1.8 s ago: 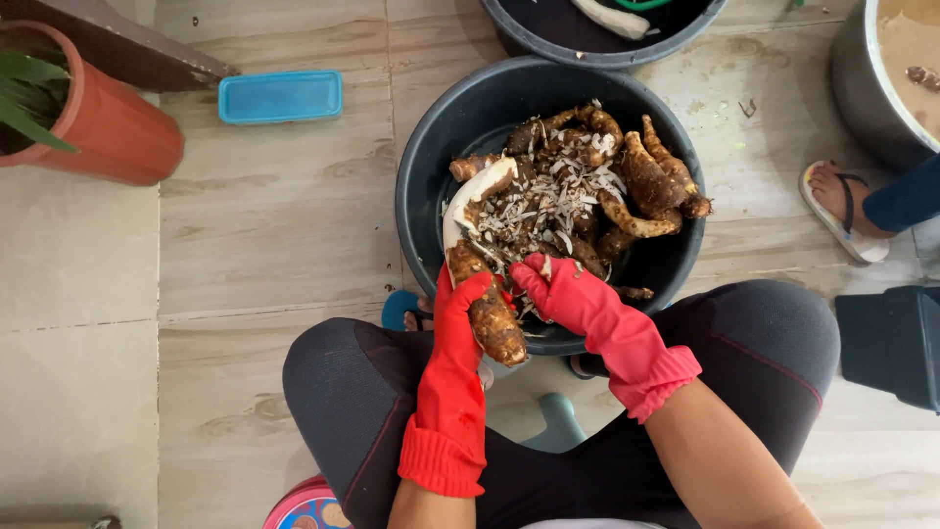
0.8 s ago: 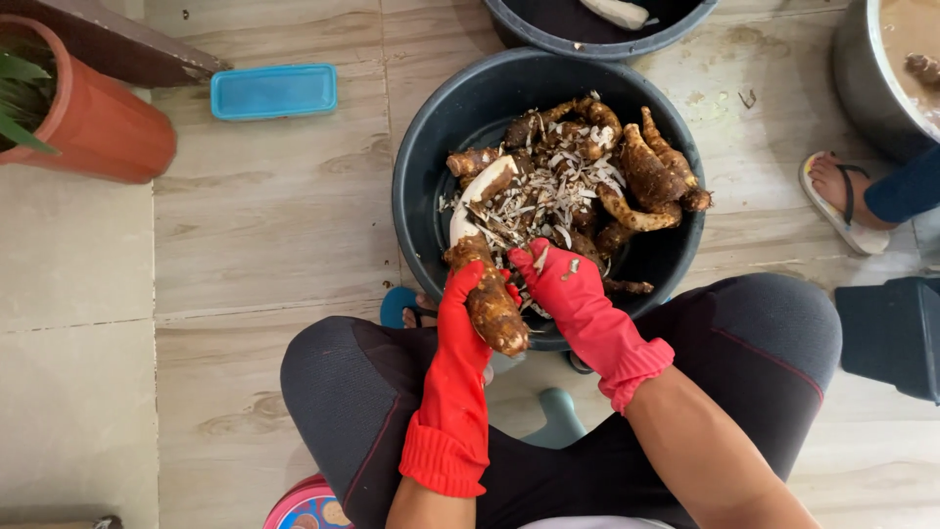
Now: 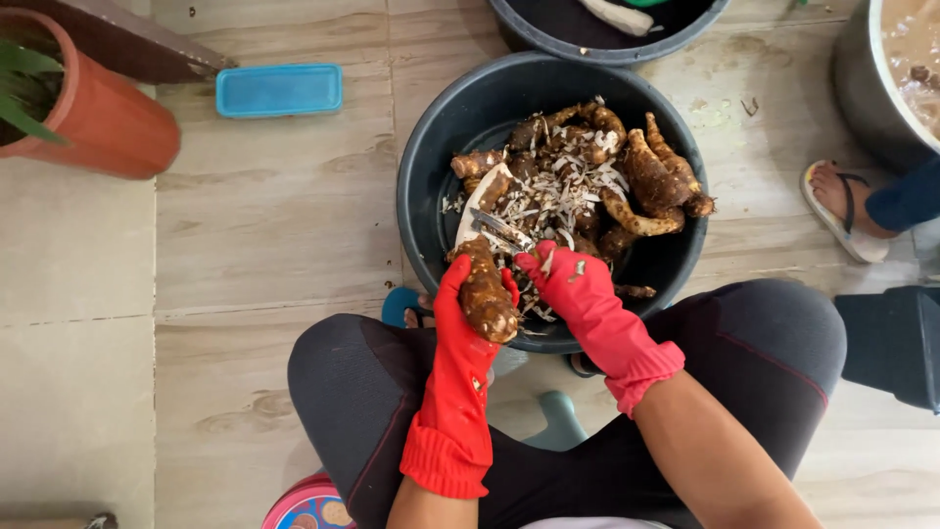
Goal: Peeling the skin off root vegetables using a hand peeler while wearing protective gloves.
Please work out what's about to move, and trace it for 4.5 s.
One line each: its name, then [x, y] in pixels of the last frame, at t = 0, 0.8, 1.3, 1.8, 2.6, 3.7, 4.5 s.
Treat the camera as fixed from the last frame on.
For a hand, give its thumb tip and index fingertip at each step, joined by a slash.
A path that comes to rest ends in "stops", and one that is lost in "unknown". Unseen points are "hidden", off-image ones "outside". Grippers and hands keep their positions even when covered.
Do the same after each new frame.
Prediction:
long partly peeled root vegetable: [474, 254] [487, 258] [489, 259] [491, 263] [496, 267] [508, 253] [490, 235]
metal hand peeler: [514, 240] [511, 234] [515, 238] [555, 200] [564, 191] [517, 221] [497, 267]
left hand: [460, 254]/[483, 266] [467, 255]/[492, 268] [474, 260]/[494, 273] [474, 266]/[494, 281] [491, 272]/[522, 289] [540, 279]/[513, 256] [504, 287]/[490, 258]
right hand: [519, 259]/[543, 264] [516, 255]/[540, 263] [517, 250]/[543, 259] [548, 214]/[561, 236] [562, 210]/[575, 222] [524, 242]/[524, 238] [525, 287]/[524, 271]

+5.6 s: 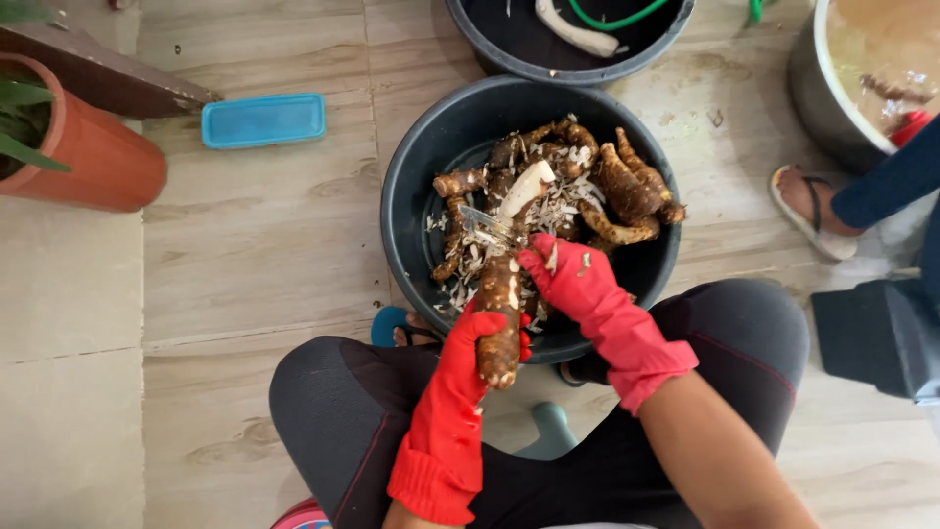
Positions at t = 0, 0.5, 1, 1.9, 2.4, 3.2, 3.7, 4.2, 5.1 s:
metal hand peeler: [505, 234] [507, 226] [498, 235] [495, 251] [505, 249] [503, 268] [506, 248] [515, 239] [506, 215]
left hand: [492, 309]/[495, 290] [505, 320]/[495, 287] [505, 318]/[488, 283] [491, 289]/[487, 275] [496, 301]/[488, 279] [508, 310]/[482, 277] [510, 310]/[494, 285] [490, 295]/[493, 285] [490, 302]/[518, 314]
right hand: [520, 259]/[528, 247] [517, 248]/[533, 243] [515, 255]/[524, 246] [510, 273]/[515, 263] [524, 270]/[532, 272] [521, 284]/[538, 279] [520, 265]/[543, 261] [528, 258]/[539, 275] [527, 241]/[528, 233]

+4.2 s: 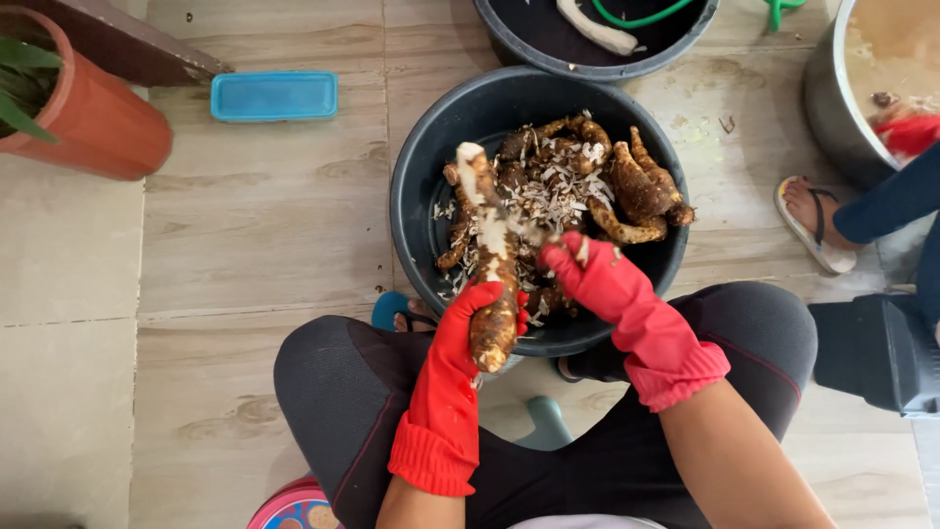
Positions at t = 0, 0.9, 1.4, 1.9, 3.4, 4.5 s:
long partly peeled root vegetable: [495, 256] [512, 263] [523, 271] [503, 258] [466, 220] [475, 210]
metal hand peeler: [529, 232] [521, 209] [547, 222] [529, 236] [504, 173] [524, 204]
left hand: [499, 287]/[502, 278] [501, 294]/[527, 307] [486, 297]/[529, 332] [495, 283]/[516, 287] [496, 224]/[488, 203] [471, 317]/[491, 226]
right hand: [541, 252]/[549, 270] [541, 235]/[541, 228] [541, 233]/[546, 235] [534, 248]/[536, 258] [524, 197]/[529, 194] [554, 217]/[558, 200]

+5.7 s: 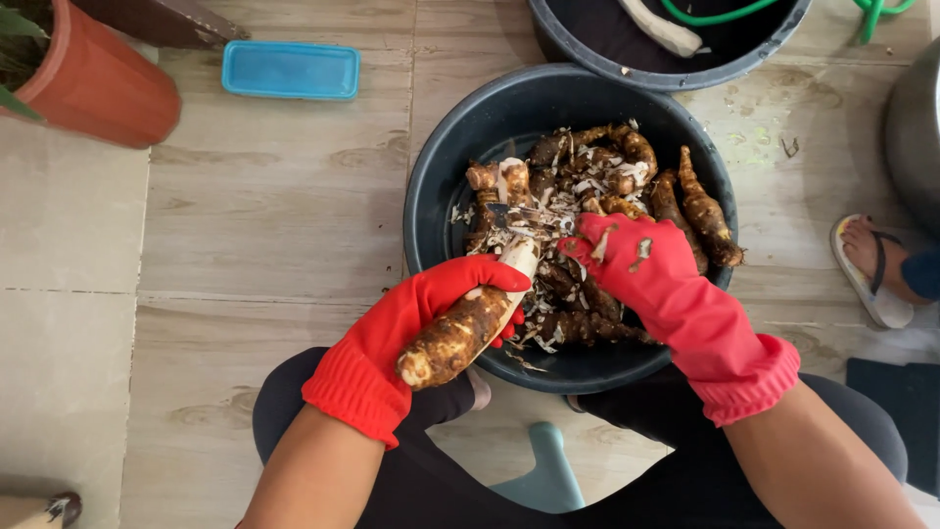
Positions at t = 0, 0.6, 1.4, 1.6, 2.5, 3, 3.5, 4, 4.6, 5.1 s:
long partly peeled root vegetable: [507, 285] [510, 287] [511, 286] [513, 288] [515, 297] [520, 299] [513, 302] [529, 320] [521, 313] [520, 308]
metal hand peeler: [543, 223] [542, 216] [541, 218] [536, 222] [530, 227] [537, 244] [519, 237] [625, 197] [584, 186] [596, 175]
left hand: [502, 337]/[525, 295] [504, 338]/[526, 300] [504, 328]/[521, 287] [506, 331]/[523, 290] [511, 311]/[522, 300] [522, 299]/[526, 311] [507, 330]/[519, 304] [512, 378]/[528, 330] [524, 331]/[523, 324] [504, 388]/[520, 317]
right hand: [566, 246]/[589, 242] [561, 240]/[589, 234] [562, 233]/[586, 233] [566, 238]/[583, 239] [554, 248]/[577, 243] [559, 255]/[581, 248] [546, 255]/[571, 250] [602, 218]/[616, 235] [593, 207]/[610, 225] [611, 197]/[618, 210]

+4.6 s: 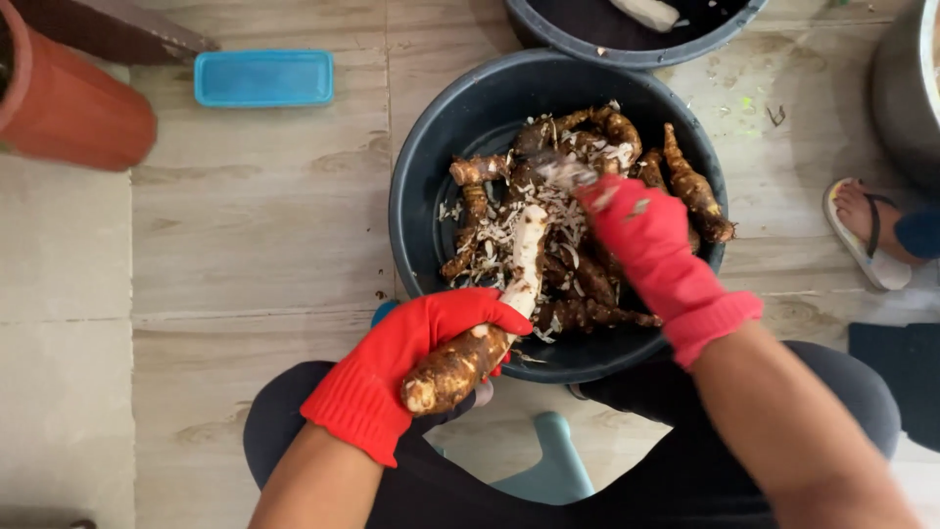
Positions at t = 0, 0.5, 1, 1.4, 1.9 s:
long partly peeled root vegetable: [510, 312] [509, 306] [554, 310] [545, 297] [463, 249]
metal hand peeler: [570, 173] [581, 162] [582, 237] [580, 229] [540, 191]
left hand: [514, 331]/[514, 322] [498, 389]/[510, 315] [566, 357]/[572, 303] [575, 345]/[553, 291] [491, 285]/[473, 235]
right hand: [581, 194]/[599, 211] [598, 182]/[607, 195] [584, 257]/[583, 256] [576, 250]/[564, 258] [559, 230]/[565, 215]

